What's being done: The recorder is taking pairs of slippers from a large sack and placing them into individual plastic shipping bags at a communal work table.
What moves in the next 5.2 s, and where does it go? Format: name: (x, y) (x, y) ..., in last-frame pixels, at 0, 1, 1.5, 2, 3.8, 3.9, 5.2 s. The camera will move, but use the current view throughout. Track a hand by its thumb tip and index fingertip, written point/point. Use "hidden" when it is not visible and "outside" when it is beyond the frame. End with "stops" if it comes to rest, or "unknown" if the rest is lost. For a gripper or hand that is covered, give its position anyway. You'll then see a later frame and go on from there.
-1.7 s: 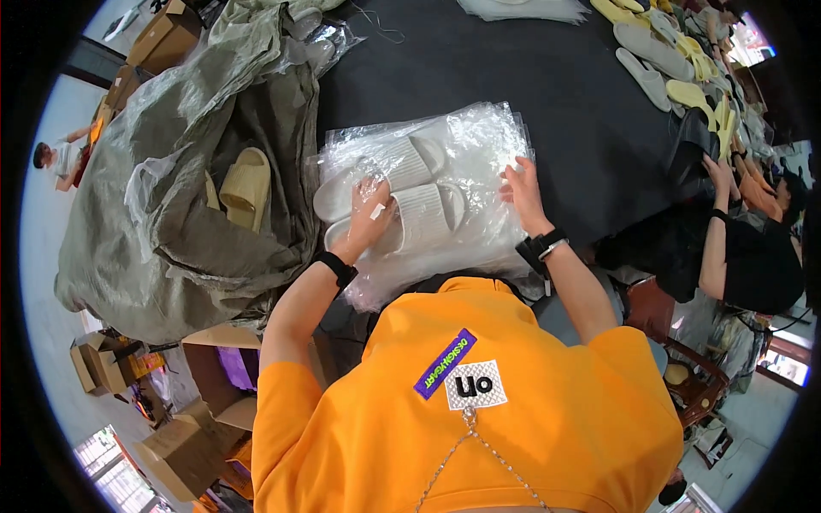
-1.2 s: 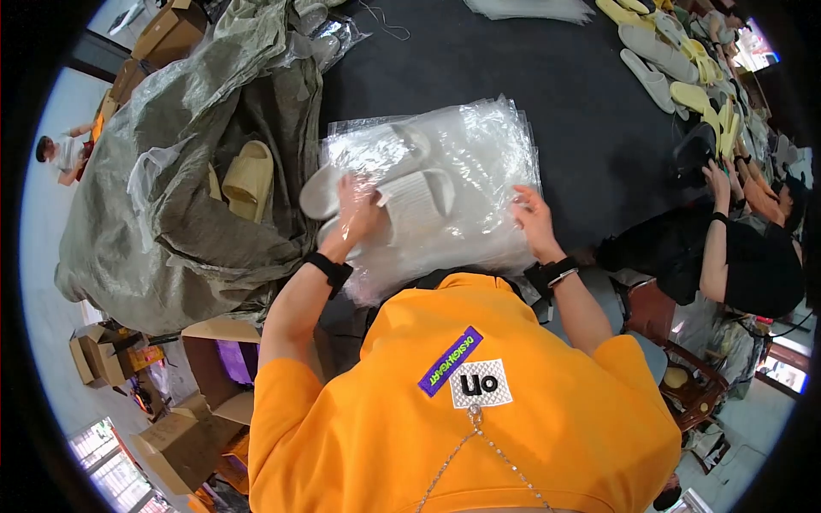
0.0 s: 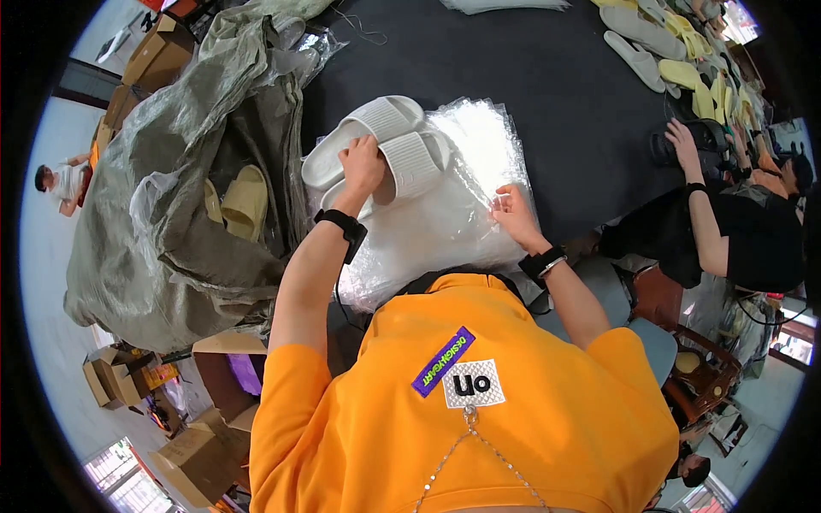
pair of white slippers: (378, 154) (416, 171) (452, 183) (336, 142) (373, 197) (379, 193) (474, 164)
left hand: (376, 157)/(377, 147) (411, 174)/(417, 160) (453, 182)/(457, 170) (335, 154)/(334, 142) (365, 212)/(357, 197) (371, 208)/(364, 192) (384, 203)/(367, 184)
right hand: (493, 212)/(497, 194) (515, 225)/(514, 222) (522, 224)/(524, 220) (523, 224)/(525, 216) (473, 220)/(475, 186) (470, 229)/(470, 195) (517, 176)/(516, 168)

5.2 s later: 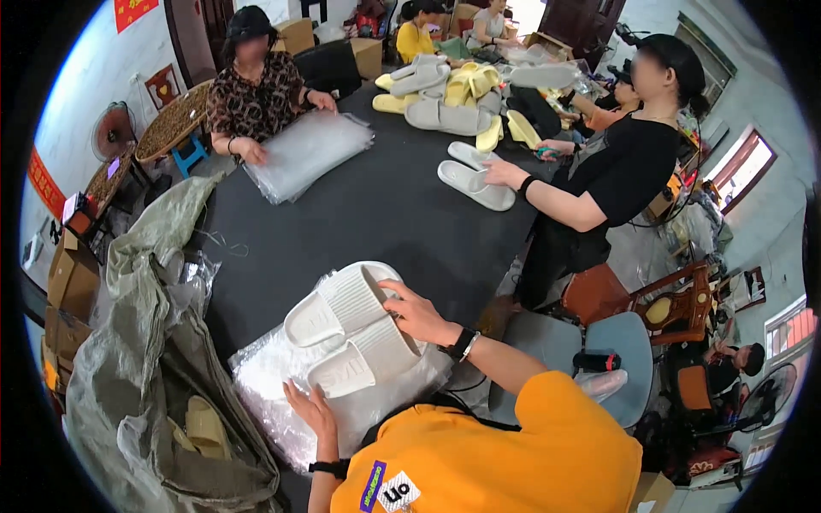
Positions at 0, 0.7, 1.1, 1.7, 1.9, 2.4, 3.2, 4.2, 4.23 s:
pair of white slippers: (355, 328) (444, 119) (499, 189) stops
pair of yellow slippers: (203, 430) (203, 430) (203, 430) (201, 429) (205, 417) (207, 418) (323, 393) stops
clear plastic bag: hidden hidden hidden (208, 421) (211, 412) (213, 415) (328, 391) (323, 403) (324, 401)
left hand: (311, 389)/(290, 380) (331, 395)/(319, 384) (336, 387)/(324, 375) (211, 407)/(204, 413) (214, 418)/(210, 427) (224, 427)/(212, 426) (349, 416)/(344, 409) (290, 435)/(288, 419) (304, 427)/(301, 414)
right hand: (393, 318)/(388, 312) (450, 151)/(465, 125) (370, 323)/(357, 312) (375, 388)/(353, 364) (375, 387)/(352, 363) (377, 388)/(353, 365) (358, 322)/(353, 331) (354, 318)/(352, 321) (354, 318)/(352, 320)

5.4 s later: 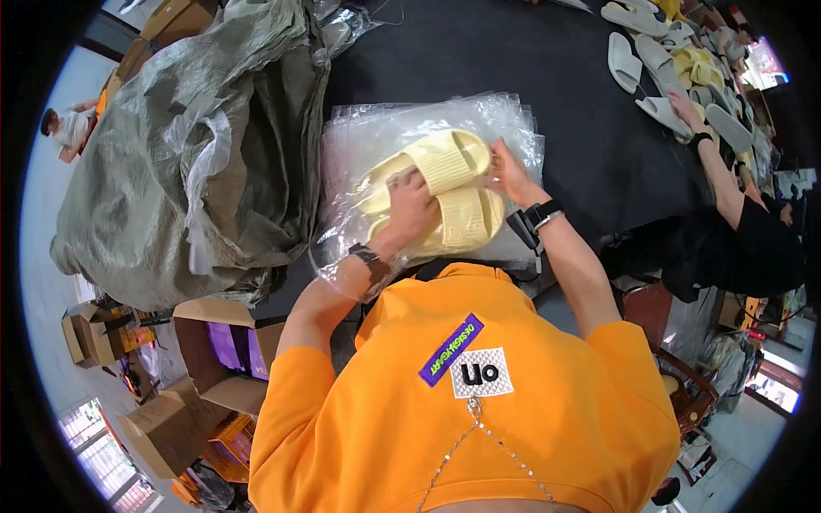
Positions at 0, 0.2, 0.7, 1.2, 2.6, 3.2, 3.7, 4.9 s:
pair of yellow slippers: (432, 192) (413, 183) (391, 180) (391, 183) (446, 183) (349, 110) (343, 167) (340, 186)
clear plastic bag: (413, 205) (407, 193) (411, 190) (413, 190) (446, 185) (440, 183) stops
left hand: (435, 199)/(441, 177) (417, 188)/(421, 167) (390, 185)/(389, 166) (391, 193)/(394, 169) (431, 186)/(437, 163) (352, 121)/(347, 97) (345, 174)/(341, 155) (345, 195)/(333, 170)
right hand: (499, 141)/(479, 149) (498, 181)/(493, 188) (502, 197)/(502, 199) (507, 211)/(499, 199) (496, 208)/(492, 185) (496, 213)/(498, 187) (510, 201)/(501, 191) (501, 166)/(501, 129)

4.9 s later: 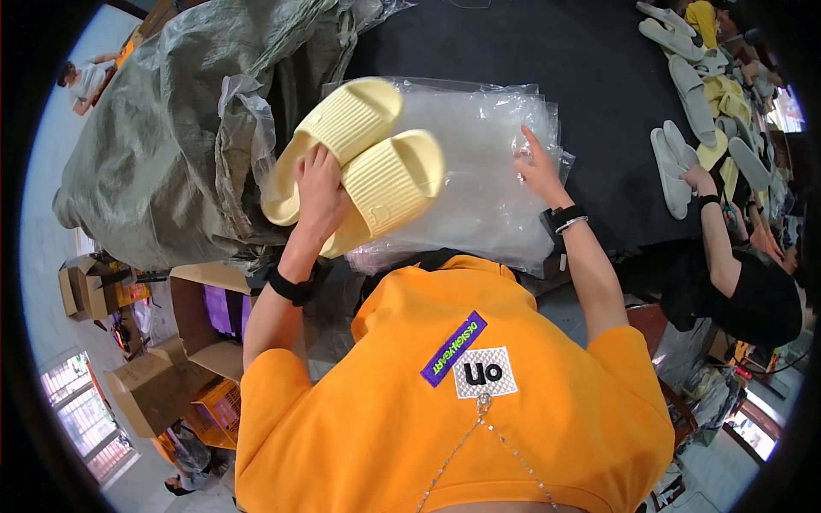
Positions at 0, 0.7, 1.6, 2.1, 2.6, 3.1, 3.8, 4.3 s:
pair of yellow slippers: (353, 167) (397, 133) (369, 181) (387, 164) (383, 185) (387, 186) (319, 186) (461, 151)
left hand: (357, 176)/(348, 149) (402, 129)/(401, 116) (364, 189)/(364, 169) (387, 178)/(396, 153) (384, 192)/(389, 173) (379, 189)/(382, 172) (318, 186)/(320, 172) (459, 154)/(460, 135)
right hand: (519, 165)/(524, 128) (501, 188)/(505, 160) (524, 166)/(527, 140) (540, 233)/(548, 209) (539, 194)/(547, 172) (526, 209)/(532, 183) (513, 219)/(519, 198) (488, 226)/(494, 175)

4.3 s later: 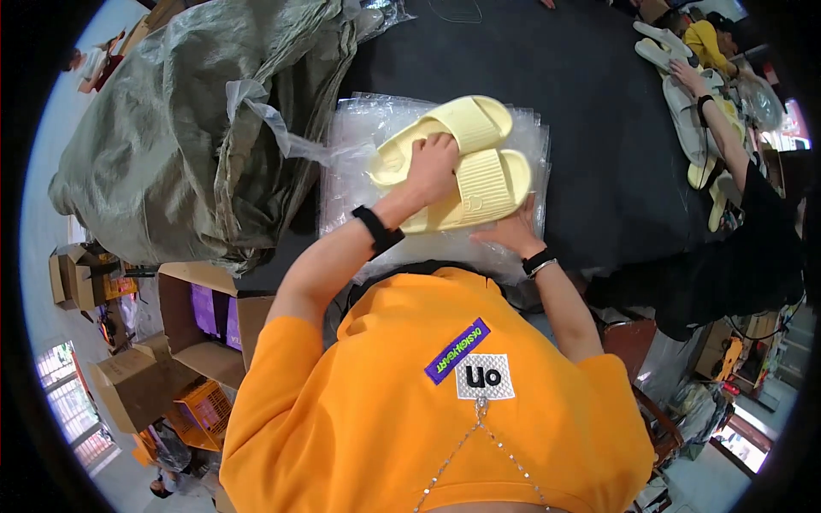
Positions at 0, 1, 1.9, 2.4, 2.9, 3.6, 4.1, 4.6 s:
pair of yellow slippers: (453, 164) (355, 181) (458, 179) (550, 152) (652, 114) stops
stack of clear plastic bags: (434, 191) (434, 191) (434, 191) (434, 191) (434, 191) (435, 186) (426, 183) (416, 182)
left hand: (450, 167)/(451, 149) (353, 189)/(360, 172) (441, 183)/(450, 155) (401, 201)/(399, 176) (400, 205)/(399, 181) (360, 201)/(338, 178) (335, 207)/(322, 192) (327, 221)/(311, 210)
right hand: (475, 239)/(483, 190) (478, 237)/(488, 191) (513, 216)/(513, 179) (597, 191)/(604, 165) (630, 147)/(655, 132) (494, 175)/(508, 145) (470, 140)/(469, 113) (462, 144)/(463, 110)

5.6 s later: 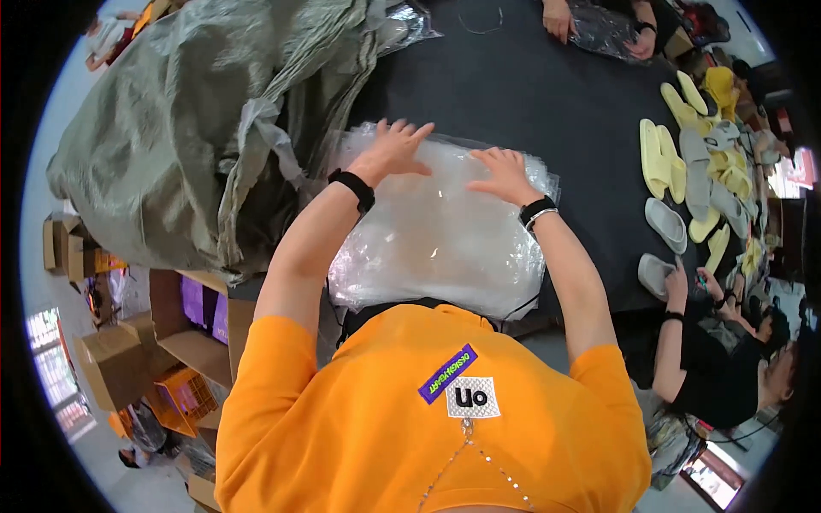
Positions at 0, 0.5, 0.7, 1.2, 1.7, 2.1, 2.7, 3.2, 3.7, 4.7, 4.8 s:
stack of clear plastic bags: (439, 224) (449, 224) (454, 223) (463, 216) (459, 214) (445, 217) (438, 219) (443, 223) (460, 224) (453, 220) (453, 219)
left hand: (427, 172)/(431, 123) (421, 186)/(418, 164) (410, 180)/(413, 143) (416, 179)/(421, 137) (421, 241)/(432, 211) (345, 177)/(322, 163) (368, 197)/(338, 176) (414, 180)/(416, 135) (426, 167)/(422, 149) (422, 177)/(416, 147) (422, 177)/(416, 147)
right hand: (471, 188)/(474, 154) (474, 194)/(473, 164) (446, 244)/(447, 199) (428, 286)/(428, 250) (432, 283)/(434, 246) (516, 241)/(552, 224) (514, 238)/(530, 219) (509, 241)/(537, 221) (499, 237)/(533, 219) (500, 226)/(513, 225) (500, 226)/(514, 225)

